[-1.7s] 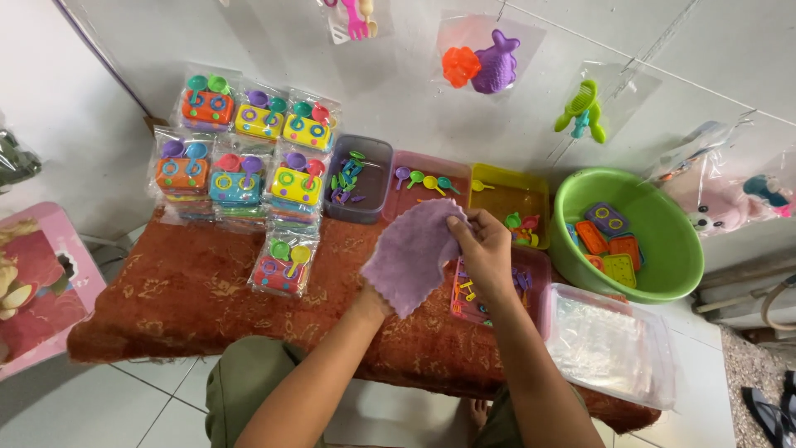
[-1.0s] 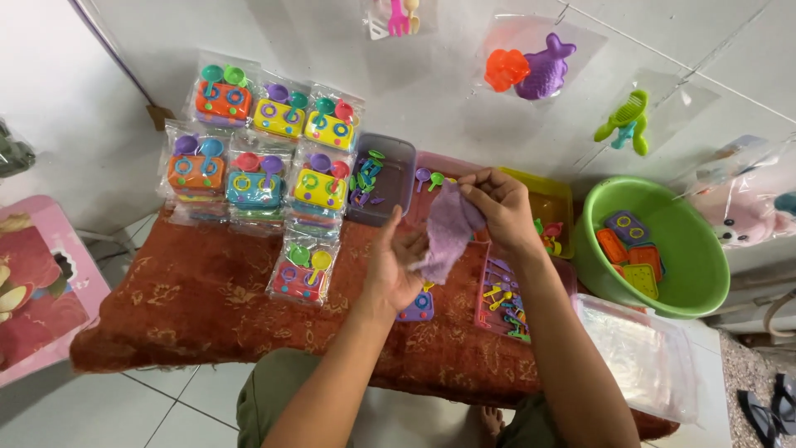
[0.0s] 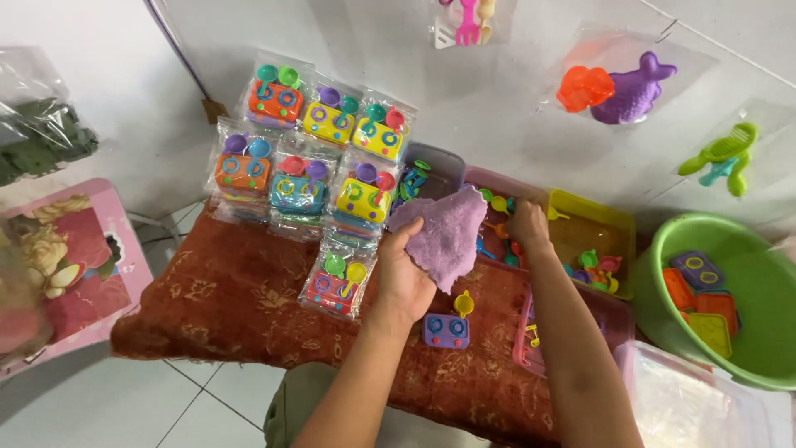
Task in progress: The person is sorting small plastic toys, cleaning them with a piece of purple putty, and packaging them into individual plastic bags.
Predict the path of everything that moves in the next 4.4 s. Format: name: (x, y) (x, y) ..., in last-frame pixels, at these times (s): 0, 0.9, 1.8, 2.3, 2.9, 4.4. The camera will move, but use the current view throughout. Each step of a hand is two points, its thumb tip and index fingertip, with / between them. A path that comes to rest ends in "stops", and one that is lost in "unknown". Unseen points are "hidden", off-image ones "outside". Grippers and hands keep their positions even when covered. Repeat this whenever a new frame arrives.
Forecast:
purple cleaning cloth (putty-like): (444, 234) (475, 250) (488, 266) (492, 276) (500, 266) (497, 269)
teal toy pan: hidden (494, 236) hidden hidden (508, 266) hidden
left hand: (422, 214)/(429, 209) (429, 231)/(468, 216) (503, 259)/(492, 257) (501, 260)/(495, 256) (509, 275)/(504, 254) (509, 269)/(509, 263)
right hand: (512, 221)/(517, 214) (511, 253)/(514, 243) (509, 277)/(509, 269) (514, 282)/(505, 270) (518, 275)/(518, 266) (520, 276)/(520, 268)

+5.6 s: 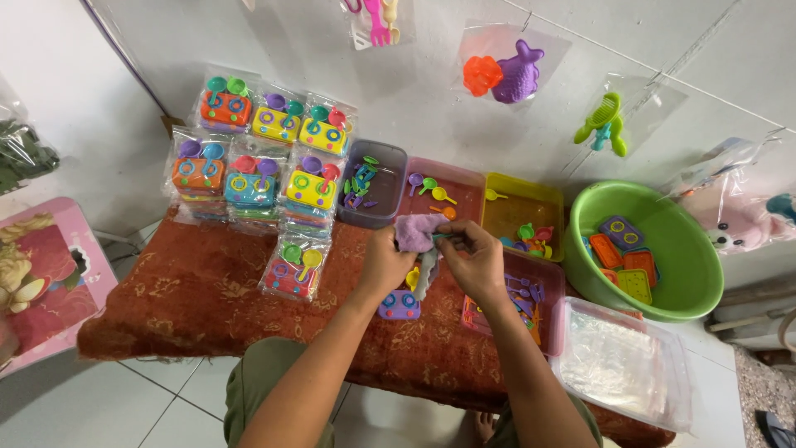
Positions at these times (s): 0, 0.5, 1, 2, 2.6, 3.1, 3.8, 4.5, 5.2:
purple cleaning cloth (putty-like): (419, 240) (421, 242) (408, 228) (421, 228) (429, 250) (429, 254) (395, 231) (285, 198) (298, 197)
teal toy pan: (437, 236) (432, 242) (428, 235) (422, 220) (447, 226) (447, 230) (452, 229) (428, 269) (428, 269)
left hand: (427, 237)/(423, 240) (433, 245)/(433, 237) (411, 233)/(411, 231) (428, 229)/(427, 236) (439, 251)/(434, 244) (434, 260)/(437, 257) (365, 206)/(371, 208) (276, 199)/(278, 192) (280, 195)/(292, 197)
right hand: (437, 241)/(439, 228) (441, 245)/(439, 236) (427, 254)/(425, 240) (433, 250)/(433, 242) (456, 225)/(455, 229) (456, 225)/(459, 228) (461, 227)/(462, 227) (412, 219)/(412, 211) (382, 186)/(373, 182)

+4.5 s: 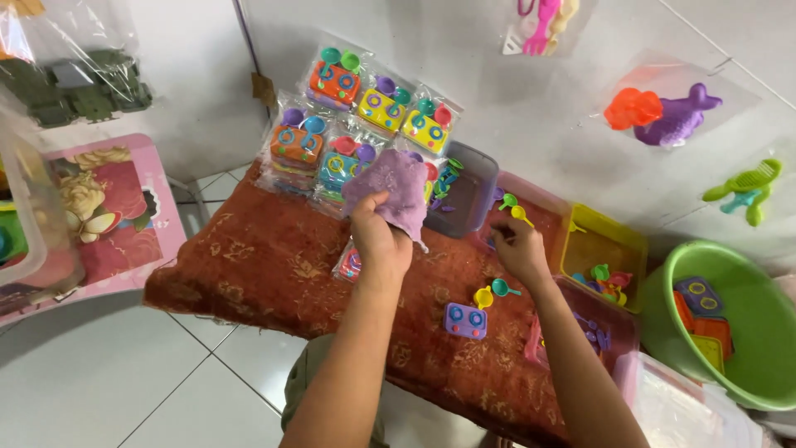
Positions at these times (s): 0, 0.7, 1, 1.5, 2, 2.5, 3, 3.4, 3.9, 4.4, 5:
purple cleaning cloth (putty-like): (392, 189) (403, 191) (424, 197) (523, 249) (549, 262) (533, 271) stops
small green toy fish: hidden (445, 186) (471, 187) (531, 258) (551, 264) (570, 270) (557, 273) (563, 273) (575, 268) (558, 277) (569, 271)
left hand: (388, 190)/(381, 180) (389, 186)/(392, 187) (416, 188)/(416, 193) (540, 227)/(534, 239) (581, 236)/(569, 240) (536, 234)/(535, 257) (527, 241)/(530, 257) (536, 240)/(535, 258) (539, 238)/(538, 258) (540, 240)/(532, 262) (546, 242)/(534, 263)
right hand: (494, 232)/(494, 223) (462, 189)/(452, 183) (490, 193)/(491, 182) (534, 262)/(527, 253) (544, 272)/(539, 267) (556, 275)/(550, 272) (540, 279)/(533, 277) (544, 279)/(541, 277) (557, 273)/(551, 272) (541, 280)/(535, 283) (554, 274)/(552, 273)

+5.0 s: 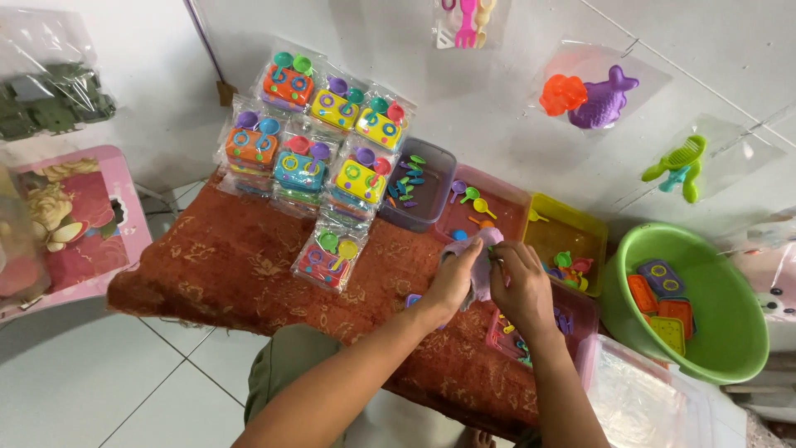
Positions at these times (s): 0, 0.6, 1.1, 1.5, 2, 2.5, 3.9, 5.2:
purple cleaning cloth (putty-like): (480, 258) (424, 204) (346, 165) (342, 163) (342, 163) (386, 184) (481, 257) (468, 248)
small green toy fish: (491, 251) (451, 284) (459, 284) stops
small purple toy fish: hidden hidden hidden hidden hidden (449, 171) (487, 258) (386, 268)
left hand: (487, 229)/(483, 252) (406, 170)/(428, 187) (301, 152)/(327, 145) (298, 154)/(321, 146) (302, 152)/(322, 146) (368, 159)/(383, 173) (485, 224)/(486, 236) (473, 224)/(465, 232)
right hand: (496, 259)/(493, 259) (455, 276)/(454, 271) (413, 208)/(414, 202) (420, 189)/(423, 188) (418, 172)/(421, 172) (448, 179)/(452, 169) (497, 258)/(500, 247) (494, 260)/(495, 252)

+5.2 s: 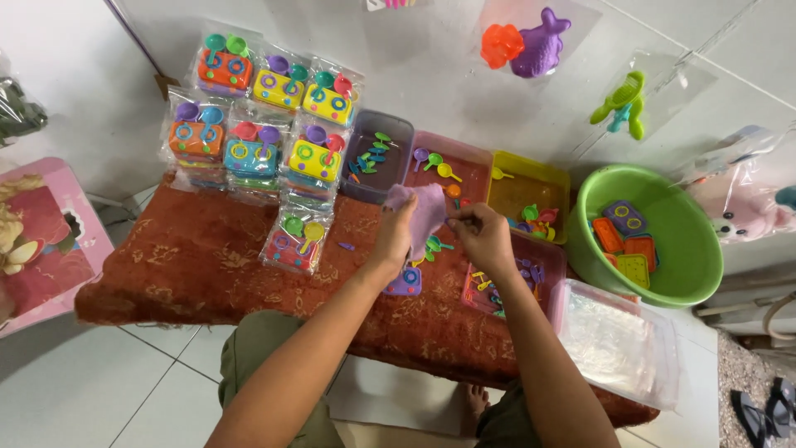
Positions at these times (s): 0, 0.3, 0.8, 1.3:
right hand: (452, 224)/(452, 216) (449, 244)/(442, 237) (484, 270)/(484, 265) (477, 266)/(477, 265)

